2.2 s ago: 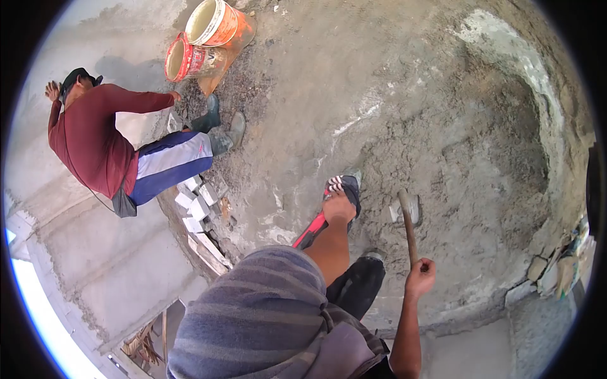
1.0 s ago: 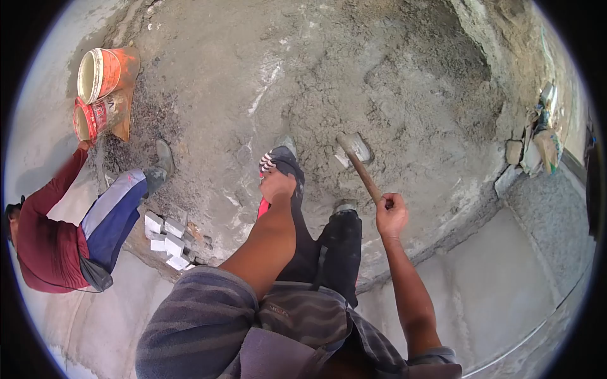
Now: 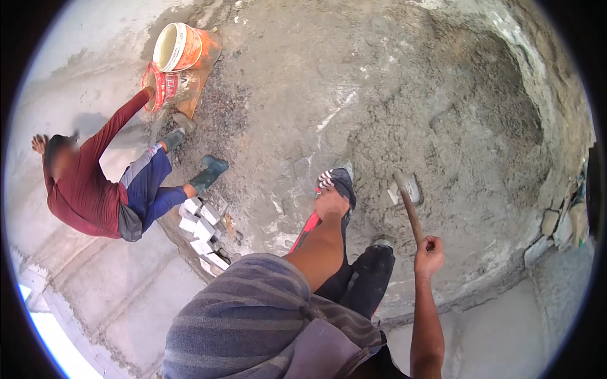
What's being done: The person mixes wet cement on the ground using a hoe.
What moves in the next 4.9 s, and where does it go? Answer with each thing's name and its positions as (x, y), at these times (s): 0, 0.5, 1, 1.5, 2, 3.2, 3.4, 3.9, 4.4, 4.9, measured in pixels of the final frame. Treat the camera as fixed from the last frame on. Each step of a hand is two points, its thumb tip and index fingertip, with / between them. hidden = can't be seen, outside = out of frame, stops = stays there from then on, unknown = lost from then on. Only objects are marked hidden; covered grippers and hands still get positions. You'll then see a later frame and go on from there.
wooden-handled hoe: (411, 208) (407, 204) (413, 202) (419, 204) (415, 204) (409, 201) (410, 200) (415, 196) (423, 201) (421, 204)
left hand: (344, 197)/(328, 190) (344, 197)/(328, 190) (346, 197)/(330, 191) (349, 196)/(332, 189) (348, 192)/(331, 186) (343, 183)/(327, 178) (342, 179)/(325, 176) (338, 173)/(322, 168) (340, 173)/(323, 169) (334, 175)/(319, 167)

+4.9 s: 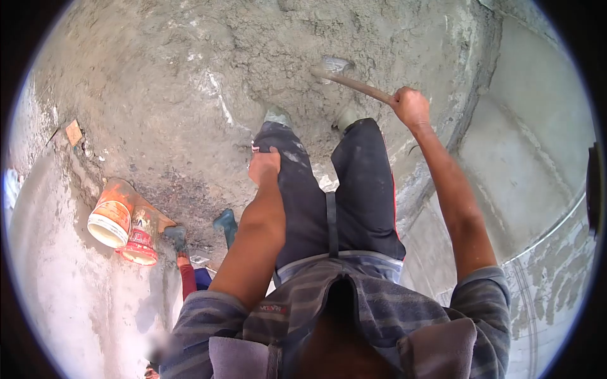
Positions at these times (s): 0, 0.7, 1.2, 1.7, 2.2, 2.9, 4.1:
wooden-handled hoe: (350, 82) (366, 84) (381, 99) (379, 99) (314, 95) (297, 83) (294, 82)
left hand: (272, 149)/(259, 157) (272, 148)/(256, 154) (297, 152)/(268, 155) (263, 158)/(233, 162) (202, 170)/(186, 173) (172, 175)/(166, 178) (186, 192)/(180, 197)
right hand: (394, 97)/(398, 99) (394, 92)/(397, 89) (389, 96)/(396, 90) (397, 92)/(399, 90) (305, 118)/(307, 110) (320, 80)/(324, 79) (312, 79)/(317, 78)

